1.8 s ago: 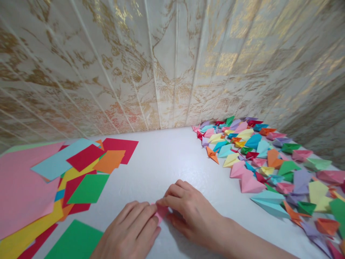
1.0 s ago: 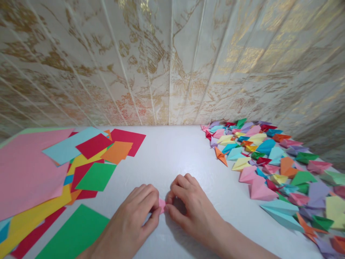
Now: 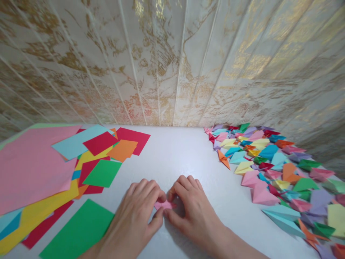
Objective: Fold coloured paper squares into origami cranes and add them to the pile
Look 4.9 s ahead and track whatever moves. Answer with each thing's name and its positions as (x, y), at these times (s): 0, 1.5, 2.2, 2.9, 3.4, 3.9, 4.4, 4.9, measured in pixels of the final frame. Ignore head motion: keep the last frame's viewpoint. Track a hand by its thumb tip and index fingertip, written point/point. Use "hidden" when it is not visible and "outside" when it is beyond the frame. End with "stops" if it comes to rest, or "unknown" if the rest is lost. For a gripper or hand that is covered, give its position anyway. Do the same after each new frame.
small pink folded origami paper: (163, 206) (161, 208) (173, 186) (173, 182) (175, 185) (172, 178) stops
left hand: (158, 204)/(163, 207) (153, 212)/(164, 209) (174, 170)/(171, 181) (173, 179)/(172, 184) (172, 179)/(172, 185) (172, 177)/(177, 180) (176, 183)/(178, 171) (172, 179)/(176, 172)
right hand: (170, 208)/(169, 204) (175, 204)/(167, 203) (172, 177)/(174, 181) (177, 172)/(180, 178) (172, 175)/(176, 182) (174, 174)/(178, 180) (179, 169)/(181, 168) (178, 170)/(178, 171)

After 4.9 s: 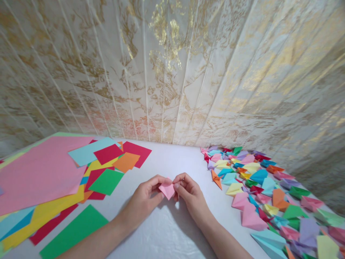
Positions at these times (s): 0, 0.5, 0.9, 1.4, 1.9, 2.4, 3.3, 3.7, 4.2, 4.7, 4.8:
small pink folded origami paper: (168, 191) (165, 199) (166, 197) (166, 200) (167, 201) (164, 200) (165, 202) (170, 187) (170, 192) (170, 189) (169, 189)
left hand: (167, 191)/(171, 186) (160, 194)/(165, 198) (165, 190)/(165, 196) (166, 192)/(166, 196) (166, 191)/(165, 197) (167, 194)/(164, 196) (167, 187)/(166, 194) (168, 189)/(165, 177) (171, 193)/(170, 178) (175, 192)/(174, 191) (176, 192)/(175, 193)
right hand: (173, 183)/(173, 185) (180, 197)/(169, 198) (172, 192)/(168, 195) (170, 195)/(168, 193) (170, 195)/(169, 194) (169, 195)/(168, 194) (168, 195)/(169, 196) (176, 187)/(177, 188) (175, 187)/(169, 189) (179, 187)/(172, 191) (178, 187)/(172, 190)

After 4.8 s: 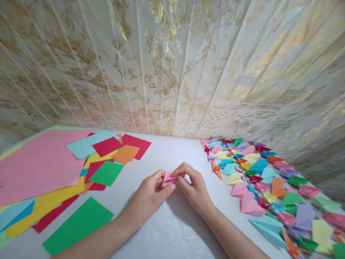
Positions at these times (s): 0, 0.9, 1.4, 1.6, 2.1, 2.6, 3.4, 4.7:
left hand: (176, 182)/(175, 183) (172, 185)/(172, 191) (170, 176)/(165, 187) (170, 179)/(163, 188) (167, 173)/(163, 186) (167, 174)/(164, 186) (166, 207)/(170, 183) (170, 221)/(172, 183)
right hand: (178, 177)/(172, 180) (179, 179)/(170, 180) (175, 174)/(171, 173) (173, 176)/(173, 177) (174, 172)/(174, 179) (177, 169)/(176, 177) (174, 174)/(174, 180) (182, 170)/(180, 165)

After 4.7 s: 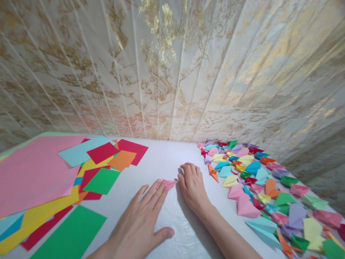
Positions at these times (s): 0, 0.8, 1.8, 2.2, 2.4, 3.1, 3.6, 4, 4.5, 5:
small pink folded origami paper: (168, 184) (165, 185) (171, 209) (168, 209) (166, 209) (171, 207) (169, 205) (169, 205) (169, 207) (170, 184)
left hand: (169, 227)/(170, 188) (172, 224)/(169, 188) (164, 206)/(174, 203) (158, 206)/(171, 213) (158, 211)/(169, 218) (168, 198)/(170, 207) (169, 195)/(169, 205) (174, 196)/(169, 204) (171, 191)/(169, 203) (172, 186)/(168, 178)
right hand: (179, 175)/(178, 169) (173, 179)/(168, 165) (175, 189)/(168, 187) (178, 211)/(170, 213) (170, 212)/(167, 217) (181, 201)/(175, 203) (172, 203)/(173, 199) (170, 202)/(171, 198) (172, 204)/(172, 200) (174, 186)/(178, 189)

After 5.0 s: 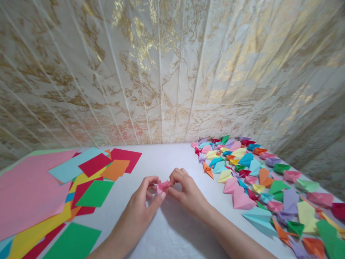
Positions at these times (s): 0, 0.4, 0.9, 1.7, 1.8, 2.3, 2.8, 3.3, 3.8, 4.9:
left hand: (164, 190)/(161, 182) (166, 194)/(169, 187) (166, 195)/(167, 188) (157, 187)/(159, 185) (157, 186)/(158, 185) (158, 185)/(158, 185) (153, 195)/(160, 188) (165, 211)/(163, 191) (170, 215)/(168, 192) (163, 222)/(154, 199)
right hand: (168, 189)/(171, 192) (165, 191)/(163, 189) (169, 191)/(162, 193) (166, 184)/(166, 189) (165, 183)/(166, 189) (166, 183)/(167, 189) (168, 188)/(168, 195) (172, 182)/(172, 187) (169, 185)/(169, 179) (173, 181)/(169, 169)

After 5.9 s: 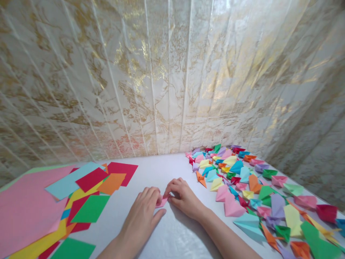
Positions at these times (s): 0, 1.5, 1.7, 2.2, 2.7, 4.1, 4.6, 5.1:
small pink folded origami paper: (162, 202) (161, 198) (158, 197) (159, 198) (160, 198) (161, 195) (157, 193) (159, 198)
left hand: (159, 207)/(161, 206) (159, 195)/(158, 196) (161, 197)/(160, 195) (157, 195)/(158, 199) (157, 194)/(158, 200) (157, 194)/(156, 201) (157, 193)/(158, 198) (159, 197)/(159, 205)
right hand: (171, 196)/(164, 199) (167, 193)/(166, 194) (167, 192)/(166, 191) (166, 192)/(164, 195) (163, 192)/(163, 193) (165, 186)/(167, 192) (161, 192)/(160, 197) (161, 193)/(160, 197)

